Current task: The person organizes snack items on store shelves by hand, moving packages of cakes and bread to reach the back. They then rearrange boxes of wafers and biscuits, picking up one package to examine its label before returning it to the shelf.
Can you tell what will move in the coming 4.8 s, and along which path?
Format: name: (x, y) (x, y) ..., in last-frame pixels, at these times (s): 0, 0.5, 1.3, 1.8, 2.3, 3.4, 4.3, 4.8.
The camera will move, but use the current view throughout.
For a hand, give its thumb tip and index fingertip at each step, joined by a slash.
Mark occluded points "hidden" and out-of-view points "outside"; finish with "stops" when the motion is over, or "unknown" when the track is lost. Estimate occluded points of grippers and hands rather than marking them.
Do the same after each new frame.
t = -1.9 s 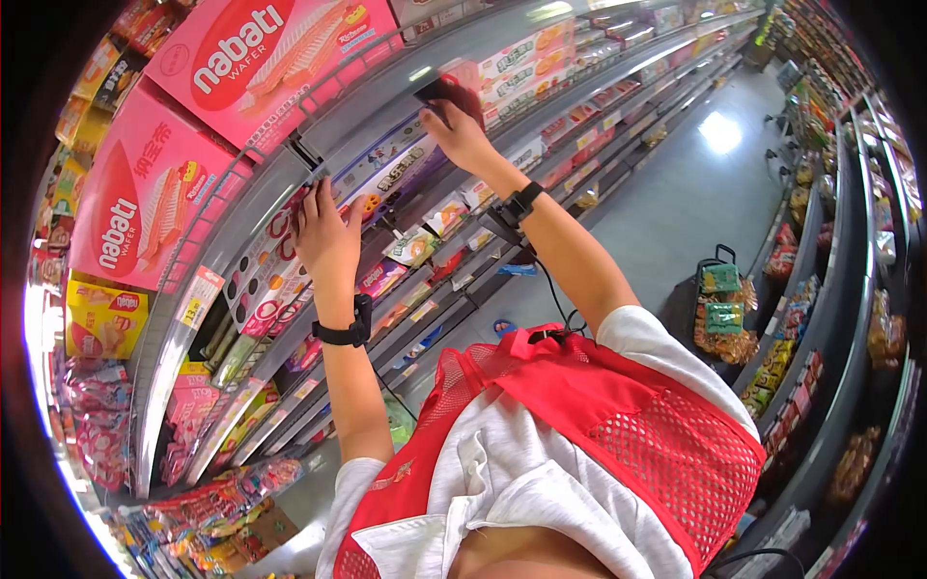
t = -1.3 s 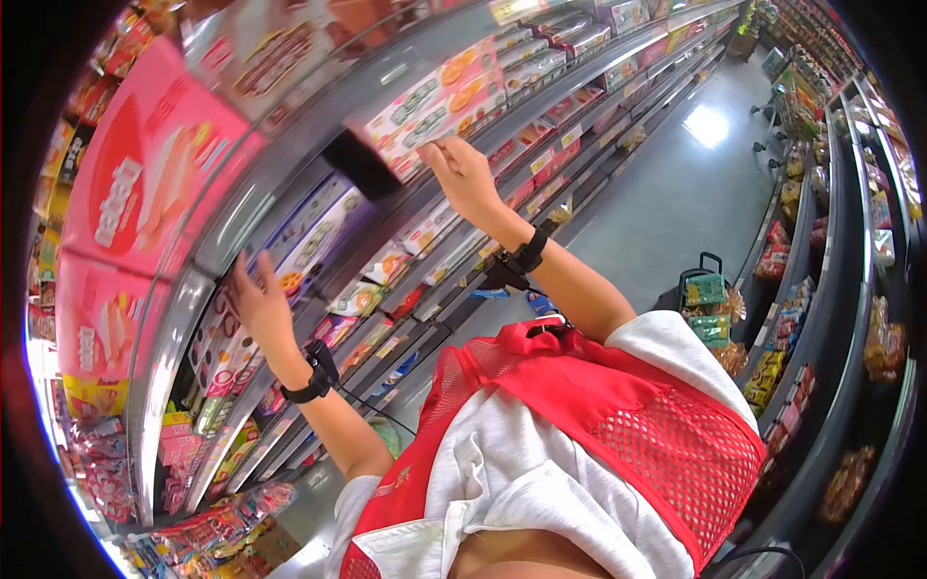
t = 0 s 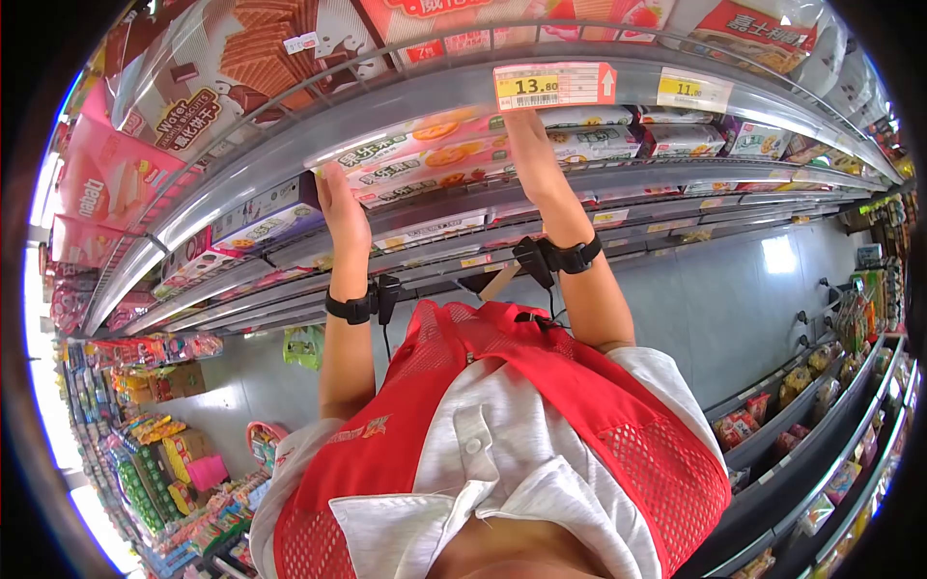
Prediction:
stack of pink biscuit boxes: (423, 159) (432, 158) (413, 160) (404, 159) (389, 157) (396, 165) stops
left hand: (323, 165)/(335, 148) (334, 166)/(339, 146) (325, 174)/(327, 153) (358, 212)/(314, 175) (370, 228)/(327, 202) (380, 259)/(344, 234) (465, 254)/(467, 237) (608, 176)/(619, 141)
right hand: (508, 97)/(499, 85) (519, 92)/(499, 86) (488, 101)/(488, 88) (480, 103)/(481, 89) (467, 110)/(467, 88) (500, 73)/(503, 77) (630, 163)/(636, 144) (654, 179)/(648, 144)

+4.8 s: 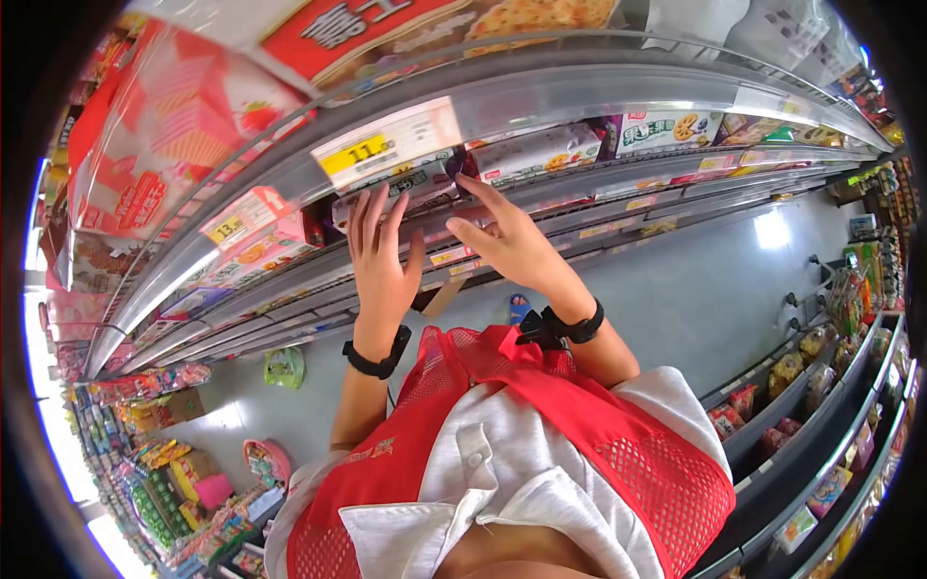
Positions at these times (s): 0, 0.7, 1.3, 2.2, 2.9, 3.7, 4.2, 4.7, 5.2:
white and purple blueberry biscuit pack: (398, 182) (375, 185) (363, 180) (362, 186) (357, 173) (366, 161) (340, 181) (349, 183) (350, 185)
white and purple blueberry biscuit pack: (408, 200) (377, 211) (385, 208) (387, 206) (365, 201) stops
left hand: (410, 232)/(406, 195) (400, 215)/(375, 178) (394, 214)/(359, 176) (378, 218)/(339, 187) (267, 283)/(289, 261) (224, 358)/(216, 313) (236, 353)/(236, 322) (266, 331)/(272, 302) (379, 294)/(383, 277)
right hand: (453, 229)/(463, 179) (423, 193)/(436, 163) (409, 189)/(426, 160) (395, 195)/(402, 171) (404, 132)/(401, 105) (398, 128)/(394, 118) (330, 181)/(327, 162) (340, 195)/(327, 183) (439, 192)/(435, 181)

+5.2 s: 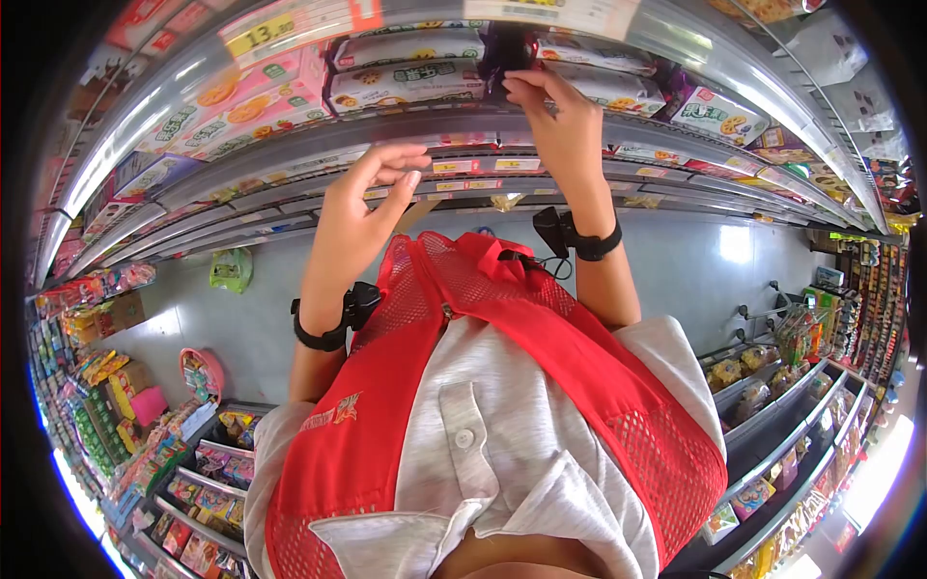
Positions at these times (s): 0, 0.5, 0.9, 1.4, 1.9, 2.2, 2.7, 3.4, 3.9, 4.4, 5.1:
white and purple blueberry biscuit pack: (410, 48) (431, 63) (445, 63) (468, 107) (443, 186) (405, 213) (367, 250) (414, 242) (491, 216) (482, 204) (472, 220)
left hand: (416, 178)/(422, 159) (457, 103)/(450, 54) (469, 91)/(446, 44) (443, 137)/(405, 88) (368, 202)/(341, 149) (360, 240)/(321, 164) (338, 280)/(303, 221) (382, 294)/(333, 231) (422, 292)/(396, 206) (386, 243)/(350, 184) (375, 250)/(337, 210)
right hand: (515, 86)/(513, 73) (606, 122)/(600, 104) (586, 142)/(580, 124) (541, 186)/(569, 99) (506, 212)/(514, 148) (466, 226)/(481, 166) (425, 249)/(448, 197) (498, 212)/(493, 164) (590, 172)/(559, 154) (581, 204)/(572, 163) (569, 228)/(582, 185)

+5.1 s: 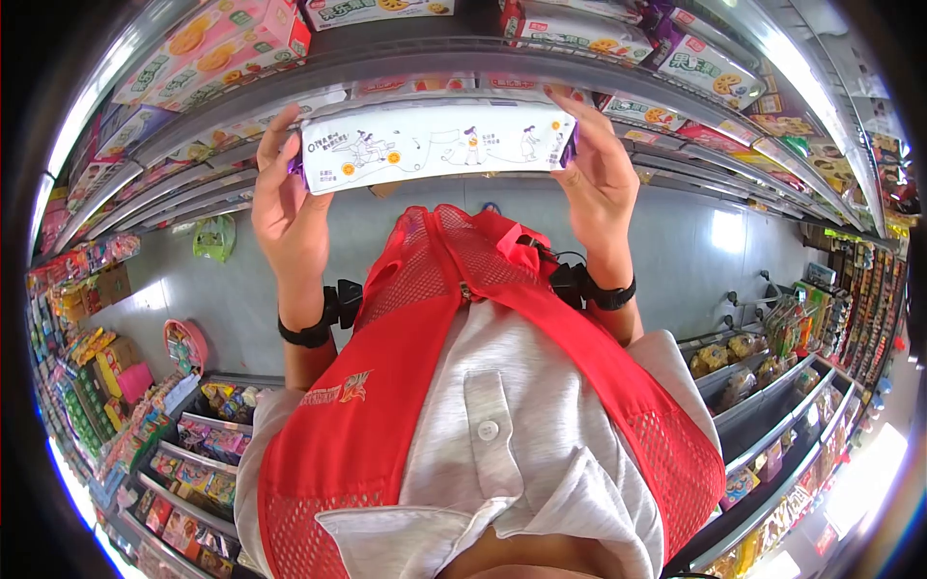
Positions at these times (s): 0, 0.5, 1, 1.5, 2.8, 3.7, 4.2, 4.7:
white and purple blueberry biscuit pack: (435, 142) (446, 149) (453, 165) (463, 171) (454, 161) (453, 168) (457, 174) (450, 150)
left hand: (332, 183)/(290, 136) (341, 220)/(303, 194) (352, 234)/(295, 215) (356, 234)/(315, 221) (345, 210)/(302, 183) (336, 226)/(269, 203) (345, 244)/(281, 228) (334, 207)/(287, 153)
right hand: (549, 163)/(563, 112) (559, 169)/(586, 144) (565, 171)/(600, 159) (569, 176)/(607, 167) (568, 167)/(605, 163) (576, 168)/(598, 168) (574, 166)/(605, 166) (577, 162)/(596, 130)

